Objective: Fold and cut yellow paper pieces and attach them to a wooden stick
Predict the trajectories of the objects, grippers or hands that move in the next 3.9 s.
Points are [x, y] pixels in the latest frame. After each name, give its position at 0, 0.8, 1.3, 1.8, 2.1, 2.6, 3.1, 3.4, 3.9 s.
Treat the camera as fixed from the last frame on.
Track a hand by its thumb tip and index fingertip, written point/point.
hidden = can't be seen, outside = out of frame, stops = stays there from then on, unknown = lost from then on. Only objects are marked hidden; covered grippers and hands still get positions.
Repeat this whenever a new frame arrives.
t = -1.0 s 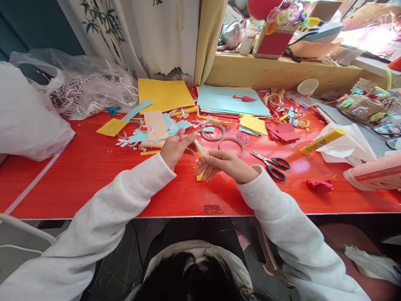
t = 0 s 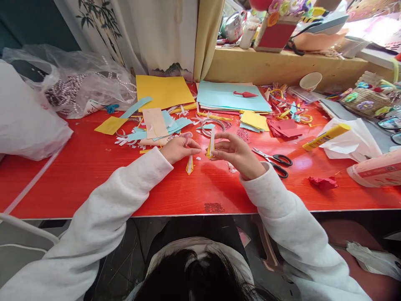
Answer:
yellow paper piece with white tape: [211, 145] [207, 166] stops
black-handled scissors: [274, 161] [274, 161] [274, 159] [285, 150] [297, 142] [240, 135] [235, 134] [234, 133] [240, 144]
thin roll of tape: [231, 144] [231, 144] [233, 144] [237, 137] [234, 135] [220, 143] [218, 147] [211, 146] [208, 141]
right hand: [211, 152]/[215, 139] [217, 154]/[217, 147] [278, 173]/[275, 164] unknown

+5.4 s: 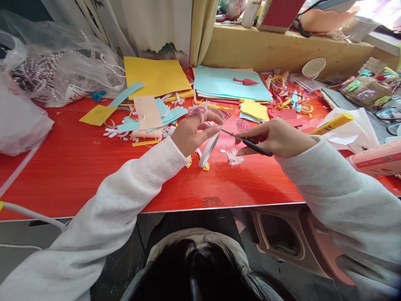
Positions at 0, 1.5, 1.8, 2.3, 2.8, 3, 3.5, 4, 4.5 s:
yellow paper piece with white tape: [204, 164] [204, 164] [204, 164] [198, 156] [208, 131] [208, 131] stops
black-handled scissors: [246, 141] hidden [263, 150] stops
thin roll of tape: [209, 149] hidden [252, 125] stops
left hand: [221, 129]/[222, 125] [209, 118]/[206, 117] [202, 138]/[204, 134] [202, 134]/[196, 137] [205, 127]/[205, 124] [206, 131]/[207, 125] [209, 129]/[204, 131] [206, 128]/[204, 132] [206, 129]/[204, 131]

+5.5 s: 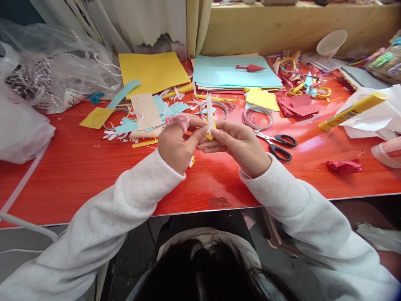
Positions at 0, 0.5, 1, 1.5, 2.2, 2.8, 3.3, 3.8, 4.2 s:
yellow paper piece with white tape: [210, 123] [210, 121] [205, 122] [208, 145] [205, 149] stops
black-handled scissors: [276, 143] [276, 143] [276, 143] [276, 143] [272, 135] [257, 143] [225, 159] [107, 168] [100, 172]
thin roll of tape: [258, 117] [258, 117] [258, 117] [258, 117] [273, 100] [328, 82] outside [268, 126] [231, 141]
left hand: [208, 129]/[208, 128] [209, 121]/[208, 126] [211, 125]/[204, 133] [208, 143]/[203, 138] [210, 129]/[208, 122] [269, 128]/[272, 129] [242, 137]/[239, 144] [120, 147]/[116, 144] [207, 151]/[208, 140]
right hand: [210, 129]/[208, 134] [211, 127]/[209, 134] [211, 127]/[211, 139] [259, 129]/[256, 134] [264, 118]/[264, 118] [286, 119]/[283, 119] [346, 97]/[351, 93] [270, 136]/[263, 124] [237, 154]/[235, 145]

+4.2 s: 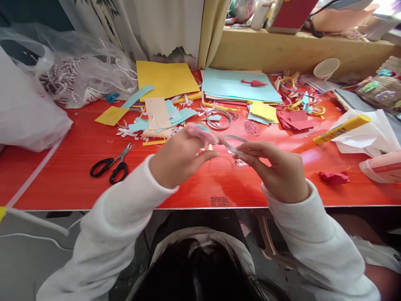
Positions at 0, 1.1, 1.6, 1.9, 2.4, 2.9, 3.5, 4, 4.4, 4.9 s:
yellow paper piece with white tape: [199, 159] [199, 159] [199, 159] [199, 159] [199, 159] [199, 159] [199, 159] [199, 159] [197, 160] [193, 164]
thin roll of tape: [237, 144] [257, 158] [277, 129] [275, 147] stops
left hand: [215, 152]/[216, 142] [233, 147]/[238, 152] [229, 145]/[237, 150] [220, 141]/[209, 145] [224, 139]/[214, 144] [213, 140]/[216, 139] [211, 138]/[213, 137] [212, 155]/[209, 149] [206, 150]/[205, 145] [210, 143]/[208, 146]
right hand: [240, 157]/[239, 149] [245, 156]/[236, 156] [275, 134]/[267, 130] [270, 149]/[272, 128] [241, 146]/[240, 144] [215, 146]/[220, 151] [215, 147]/[219, 151] [218, 146]/[221, 150] [217, 150]/[222, 154] [216, 150]/[222, 153]

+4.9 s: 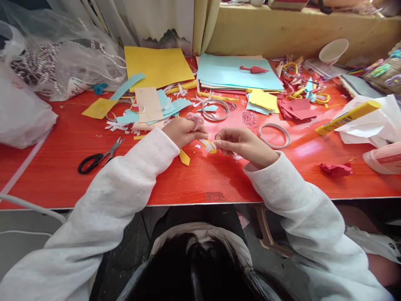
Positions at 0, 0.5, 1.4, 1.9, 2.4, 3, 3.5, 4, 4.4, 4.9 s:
left hand: [205, 136]/[203, 138] [208, 133]/[208, 134] [210, 128]/[208, 132] [208, 125]/[208, 129] [207, 123]/[207, 127] [206, 123]/[207, 126] [210, 125]/[209, 128] [212, 124]/[210, 130] [209, 121]/[209, 127] [207, 121]/[208, 125]
right hand: [210, 143]/[218, 146] [207, 145]/[215, 145] [209, 144]/[215, 143] [208, 142]/[216, 142] [210, 140]/[217, 140] [212, 133]/[219, 134] [209, 137]/[204, 147] [212, 138]/[206, 146] [208, 145]/[204, 145] [208, 139]/[204, 145]

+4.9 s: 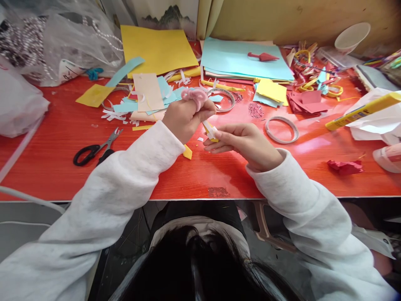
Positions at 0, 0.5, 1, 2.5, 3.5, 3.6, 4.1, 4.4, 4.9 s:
yellow paper piece with white tape: [211, 132] [212, 129] [223, 118] [225, 118] [224, 119] [223, 120] [222, 118] [221, 118] [224, 113]
left hand: [213, 111]/[213, 116] [210, 109]/[210, 113] [219, 115]/[214, 114] [218, 125]/[221, 123] [217, 126]/[220, 121] [217, 126]/[220, 120] [216, 123]/[217, 122] [217, 122]/[212, 124] [208, 110]/[206, 114]
right hand: [214, 131]/[208, 138] [213, 136]/[210, 140] [225, 124]/[219, 127] [226, 128]/[219, 127] [224, 129]/[218, 129] [223, 129]/[218, 130] [225, 130]/[217, 131] [225, 129]/[215, 130] [227, 125]/[220, 123]

